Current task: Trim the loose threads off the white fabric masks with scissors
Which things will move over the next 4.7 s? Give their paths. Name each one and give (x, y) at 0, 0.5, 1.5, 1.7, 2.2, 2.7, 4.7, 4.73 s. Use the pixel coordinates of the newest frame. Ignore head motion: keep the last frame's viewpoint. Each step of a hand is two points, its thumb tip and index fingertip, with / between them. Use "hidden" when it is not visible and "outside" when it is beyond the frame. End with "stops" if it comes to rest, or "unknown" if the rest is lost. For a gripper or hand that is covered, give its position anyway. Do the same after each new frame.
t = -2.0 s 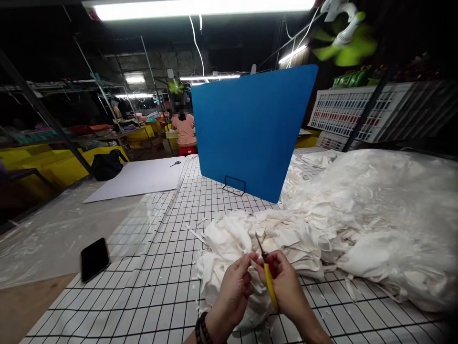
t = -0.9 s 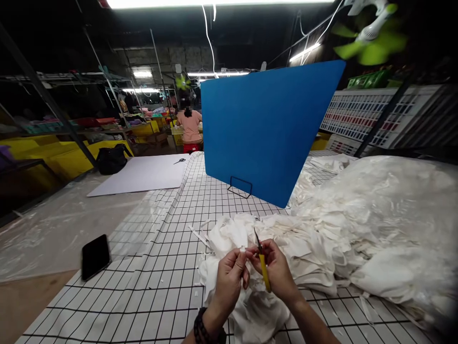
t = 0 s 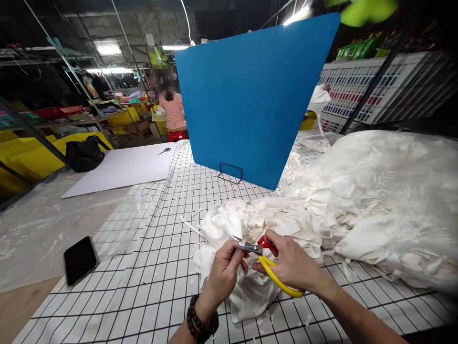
yellow and red scissors: (269, 259) (269, 262) (270, 263) (278, 246) (292, 236) (298, 236) hidden hidden
white fabric mask: (247, 282) (247, 283) (249, 283) (254, 278) (248, 263) (256, 248) (234, 255) (236, 254)
left hand: (243, 248)/(250, 253) (244, 250)/(251, 255) (246, 251)/(251, 260) (251, 251)/(260, 253) (231, 249)/(231, 254) (243, 246)/(241, 251) (223, 254)/(226, 262) (223, 253)/(227, 261)
right hand: (259, 264)/(269, 252) (259, 265)/(272, 257) (257, 270)/(275, 261) (261, 254)/(265, 247) (272, 241)/(277, 236) (281, 241)/(285, 235) unknown

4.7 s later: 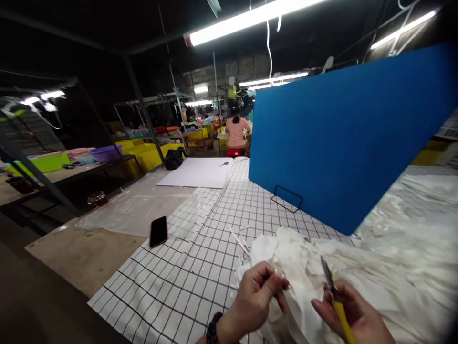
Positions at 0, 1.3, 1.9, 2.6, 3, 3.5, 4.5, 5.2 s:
yellow and red scissors: hidden (330, 328) (328, 328) (314, 218) (360, 295) (310, 288) (300, 311) (418, 290)
white fabric mask: (295, 285) (288, 323) (290, 324) (295, 286) (218, 237) (203, 241) (178, 248) (178, 248)
white fabric mask: hidden hidden hidden hidden (286, 317) (286, 317) (269, 306) (268, 298)
left hand: (281, 275)/(281, 287) (290, 294)/(294, 310) (290, 297)/(294, 313) (272, 275)/(277, 287) (198, 215)/(197, 218) unknown

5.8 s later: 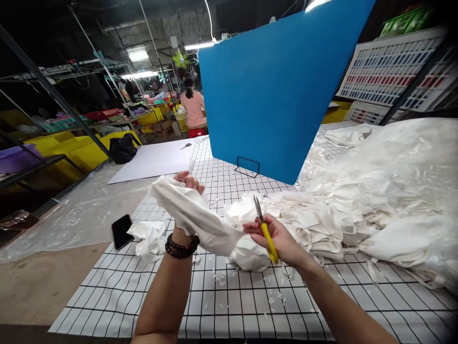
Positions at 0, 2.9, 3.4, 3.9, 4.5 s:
yellow and red scissors: (264, 228) hidden (255, 235) (252, 233) (268, 253)
white fabric mask: (197, 215) hidden (218, 248) (216, 247) (219, 243)

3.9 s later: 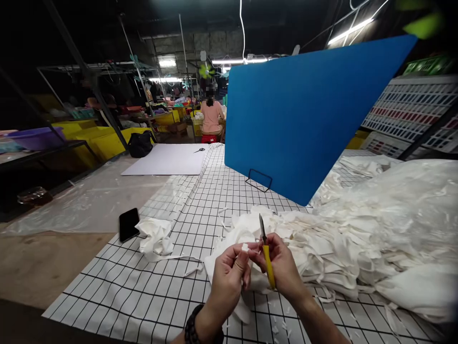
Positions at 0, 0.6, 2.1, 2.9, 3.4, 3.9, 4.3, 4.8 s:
yellow and red scissors: (266, 249) (282, 274) (284, 277) (317, 269) (319, 265) (240, 270) (245, 264) (250, 264)
white fabric mask: (233, 258) (234, 255) (234, 256) (254, 272) (249, 261) (222, 258) (218, 254) (223, 250)
left hand: (246, 249)/(254, 257) (250, 259)/(255, 265) (253, 262)/(259, 270) (239, 285)/(231, 281) (202, 253)/(208, 252) (220, 267)/(229, 268) (227, 265)/(231, 268) (237, 264)/(244, 274)
right hand: (252, 254)/(263, 246) (270, 282)/(283, 269) (271, 282)/(290, 276) (301, 272)/(308, 266) (313, 270)/(324, 267) (239, 274)/(242, 265) (244, 270)/(247, 260) (240, 267)/(249, 259)

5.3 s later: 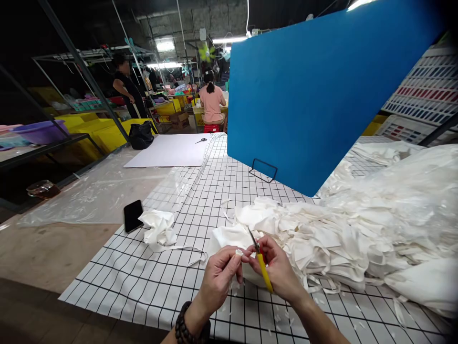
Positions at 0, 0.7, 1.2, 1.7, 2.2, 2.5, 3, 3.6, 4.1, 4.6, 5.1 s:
yellow and red scissors: (260, 257) (271, 275) (272, 276) (270, 276) (275, 262) (319, 279) (272, 241) (379, 292) outside (327, 295) (322, 269)
white fabric mask: (229, 241) (234, 245) (235, 244) (234, 244) (244, 260) (251, 263) (162, 191) (169, 200) stops
white fabric mask: hidden hidden hidden hidden hidden hidden (252, 259) (264, 255) (272, 267) (273, 266) (276, 264)
left hand: (238, 255)/(247, 263) (246, 263)/(253, 271) (247, 263)/(254, 273) (244, 262)/(253, 270) (235, 257)/(237, 263) (234, 276)/(235, 270) (167, 195)/(160, 192) (297, 265)/(313, 304) (321, 301)/(319, 285) (310, 293)/(308, 302) (293, 287)/(308, 304)
right hand: (250, 256)/(260, 250) (263, 283)/(272, 268) (266, 282)/(276, 274) (261, 279)/(275, 272) (264, 272)/(279, 264) (301, 280)/(322, 282) (268, 244)/(276, 242) (342, 277)/(345, 268) outside (322, 298)/(331, 292) (317, 272)/(322, 268)

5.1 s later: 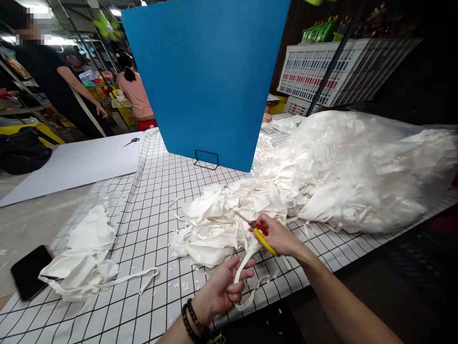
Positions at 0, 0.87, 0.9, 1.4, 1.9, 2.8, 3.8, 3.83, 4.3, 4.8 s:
yellow and red scissors: (258, 231) (227, 183) (228, 189) (239, 226) (234, 226) (244, 246) (245, 251) (245, 251) (271, 236) (225, 206)
white fabric mask: (225, 245) (207, 210) (205, 210) (218, 236) (215, 234) (208, 239) (206, 239) (206, 239) (213, 238) (141, 238)
left hand: (242, 257)/(254, 264) (208, 214)/(209, 215) (207, 214)/(207, 215) (222, 236)/(227, 243) (214, 234)/(217, 243) (216, 240)/(223, 246) (215, 244)/(221, 251) (215, 244)/(220, 251) (211, 244)/(218, 251) (84, 241)/(97, 244)
right hand: (254, 235)/(258, 230) (224, 191)/(230, 183) (223, 195)/(229, 188) (227, 235)/(232, 220) (218, 233)/(229, 222) (234, 255)/(245, 240) (236, 257)/(248, 247) (235, 257)/(247, 247) (252, 240)/(264, 234) (220, 212)/(225, 203)

